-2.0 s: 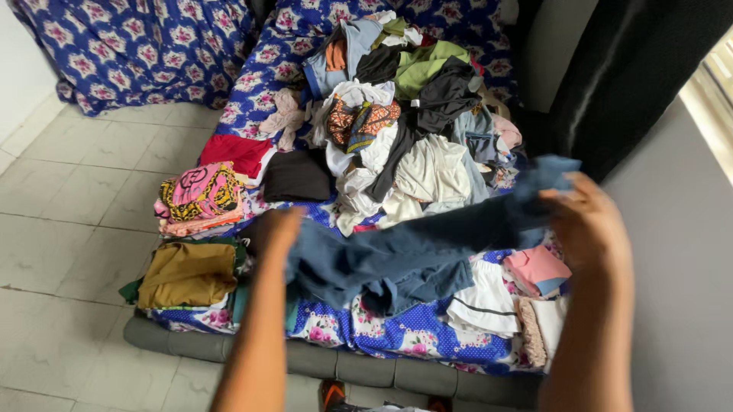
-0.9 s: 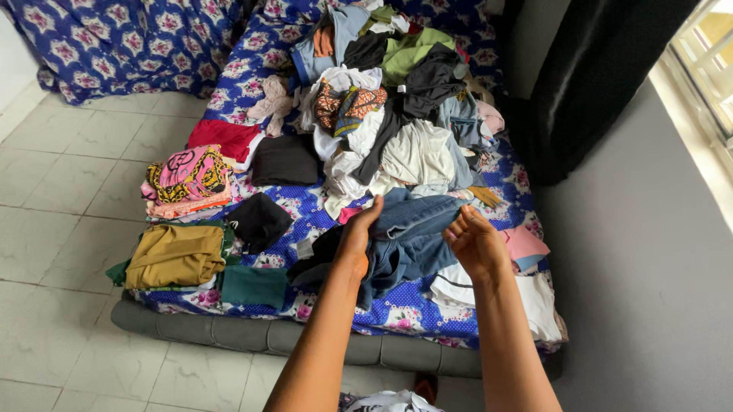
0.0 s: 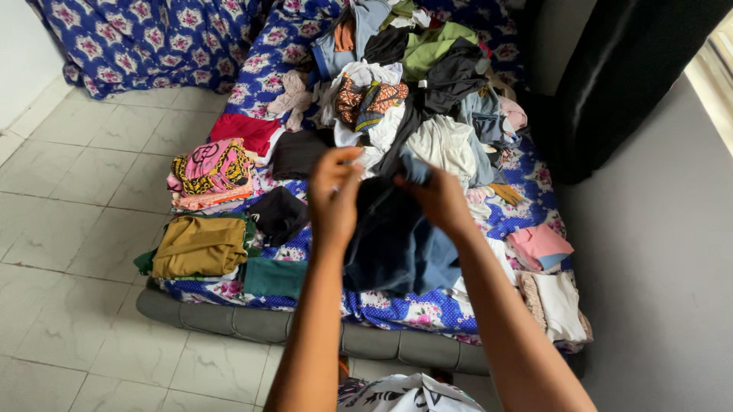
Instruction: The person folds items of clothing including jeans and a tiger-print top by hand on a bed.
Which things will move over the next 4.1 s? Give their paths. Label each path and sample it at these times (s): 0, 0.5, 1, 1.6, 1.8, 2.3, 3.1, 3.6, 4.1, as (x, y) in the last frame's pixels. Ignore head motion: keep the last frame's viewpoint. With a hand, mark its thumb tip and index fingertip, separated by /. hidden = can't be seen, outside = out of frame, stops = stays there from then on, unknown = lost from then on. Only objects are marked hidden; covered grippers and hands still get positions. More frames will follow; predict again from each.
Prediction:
blue denim jeans: (399, 240) (431, 234) (432, 257) (436, 256) (441, 248) (444, 223) (432, 170) (420, 190) (386, 171)
left hand: (359, 168)/(356, 156) (345, 202)/(364, 209) (356, 217)/(350, 203) (346, 211)/(347, 200) (338, 194)/(348, 185) (361, 182)/(350, 171) (448, 143)/(435, 153) (395, 151)/(398, 141) (349, 179)/(350, 152)
right hand: (401, 185)/(408, 173) (475, 226)/(466, 194) (539, 241)/(527, 215) (545, 236)/(543, 223) (571, 213)/(569, 200) (566, 188)/(571, 171) (434, 173)/(449, 133) (449, 169)/(458, 117) (406, 129)/(410, 112)

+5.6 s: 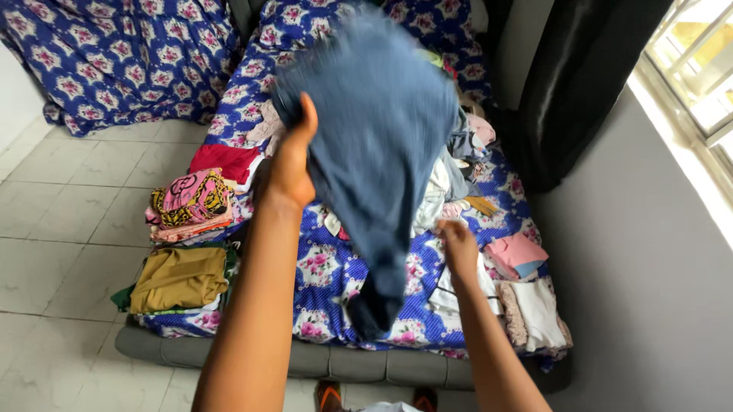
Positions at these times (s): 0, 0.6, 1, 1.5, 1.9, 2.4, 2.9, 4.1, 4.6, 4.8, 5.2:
blue denim jeans: (372, 154) (372, 240) (371, 232) (369, 240) (363, 237) (382, 197) (377, 192) (368, 214) (373, 222) (387, 225) (388, 219)
left hand: (301, 101)/(329, 92) (341, 222)/(346, 217) (334, 218)/(338, 218) (327, 242)/(330, 203) (306, 224)/(303, 193) (326, 175)/(344, 172) (328, 190)/(334, 157) (320, 182)/(306, 144) (341, 214)/(325, 166) (351, 228)/(346, 171) (343, 192)/(342, 168)
right hand: (441, 222)/(439, 225) (430, 191)/(413, 201) (415, 217)/(436, 184) (409, 250)/(403, 212) (417, 211)/(424, 192) (496, 94)/(428, 97) (481, 173)/(426, 191) (427, 197)/(434, 168) (422, 215)/(430, 188) (423, 224)/(440, 169) (441, 202)/(445, 166)

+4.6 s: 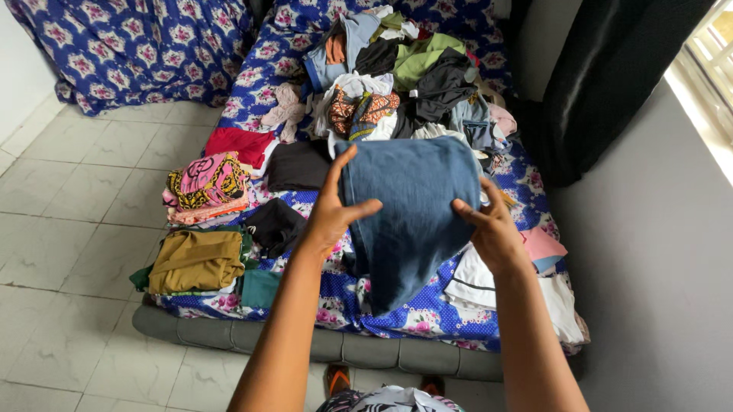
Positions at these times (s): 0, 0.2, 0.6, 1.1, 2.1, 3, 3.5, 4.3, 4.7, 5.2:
blue denim jeans: (407, 212) (424, 215) (426, 209) (448, 209) (395, 141) (381, 165) (381, 163) (410, 204) (410, 241) (411, 223)
left hand: (376, 202)/(359, 153) (384, 217)/(384, 158) (379, 179)/(379, 155) (409, 213)/(403, 185) (326, 75)/(348, 80) (342, 169)/(350, 157) (328, 156)/(333, 141) (362, 206)/(371, 201) (384, 193)/(372, 195) (399, 219)/(391, 188)
right hand: (457, 206)/(464, 179) (463, 214)/(482, 159) (482, 192)/(491, 156) (465, 127)/(495, 98) (468, 141)/(480, 93) (452, 246)/(432, 251) (480, 243)/(461, 238) (498, 174)/(449, 184) (461, 211)/(465, 179) (434, 244)/(446, 201)

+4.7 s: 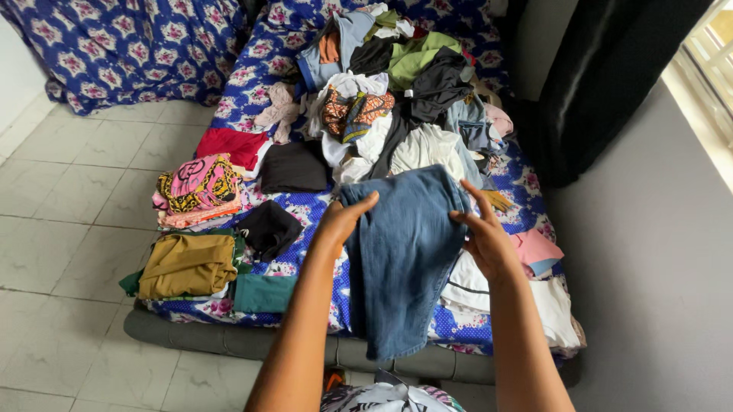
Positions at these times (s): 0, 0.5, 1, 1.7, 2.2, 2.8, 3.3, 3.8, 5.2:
blue denim jeans: (403, 246) (404, 229) (427, 236) (487, 232) (423, 237) (360, 268) (342, 266) (340, 260) (335, 269)
left hand: (377, 198)/(365, 199) (391, 225)/(383, 194) (401, 190)/(398, 167) (391, 202)/(381, 200) (375, 230)/(391, 224) (332, 283)/(332, 276) (324, 270)/(309, 265) (337, 249)/(332, 233) (392, 276)/(385, 271)
right hand: (454, 217)/(459, 184) (426, 250)/(439, 207) (496, 214)/(488, 197) (488, 216)/(463, 201) (472, 231)/(446, 224) (391, 265)/(386, 265) (361, 259)/(368, 251) (341, 246)/(348, 228) (450, 262)/(447, 258)

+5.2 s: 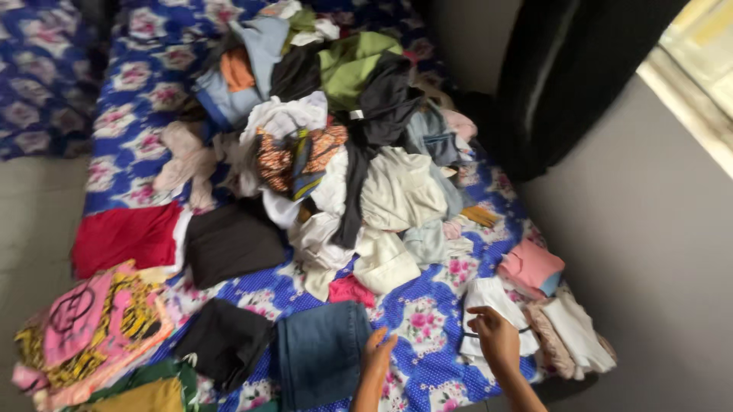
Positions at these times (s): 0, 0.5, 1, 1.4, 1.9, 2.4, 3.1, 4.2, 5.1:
tiger-print top with cream inside: (401, 191) (401, 191) (419, 210) (483, 281) (471, 342) (494, 337) outside outside (501, 399)
left hand: (405, 340)/(391, 329) (351, 242)/(364, 234) (378, 286)/(388, 285) (466, 311)/(472, 306) (418, 317)/(435, 323) (471, 361)/(467, 330) outside (384, 399)/(412, 371) (418, 373)/(411, 351)
right hand: (478, 319)/(471, 311) (449, 230)/(443, 221) (445, 292)/(427, 290) (485, 292)/(474, 296) (518, 367)/(496, 346) (554, 391)/(533, 347) (554, 395)/(520, 385) (562, 367)/(560, 330) (568, 381)/(556, 341)

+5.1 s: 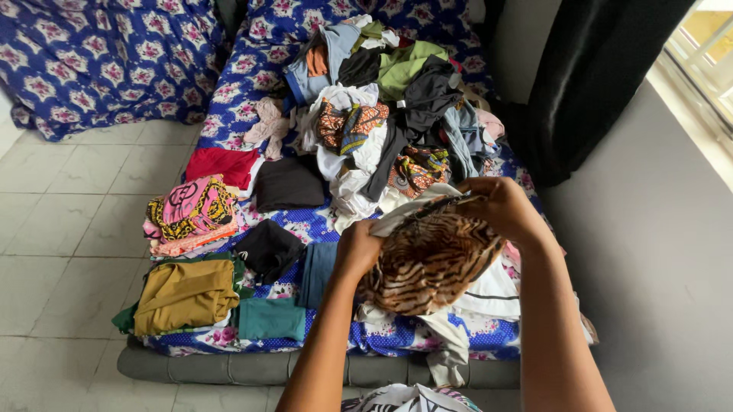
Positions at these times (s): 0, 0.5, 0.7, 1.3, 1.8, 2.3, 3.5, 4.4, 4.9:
tiger-print top with cream inside: (433, 257) (415, 273) (437, 254) (438, 226) (439, 292) (437, 259) (427, 280) (452, 269) (442, 282)
left hand: (383, 236)/(382, 229) (423, 210)/(428, 216) (463, 213)/(472, 207) (405, 232)/(404, 209) (408, 230)/(406, 230) (450, 247)/(451, 241) (414, 199)/(415, 189) (443, 224)/(431, 217) (473, 264)/(480, 253)
right hand: (455, 209)/(455, 195) (444, 231)/(435, 219) (406, 229)/(397, 217) (434, 222)/(426, 210) (427, 264)/(419, 254) (419, 236)/(412, 225) (417, 246)/(408, 234) (427, 236)/(419, 223) (430, 251)/(422, 241)

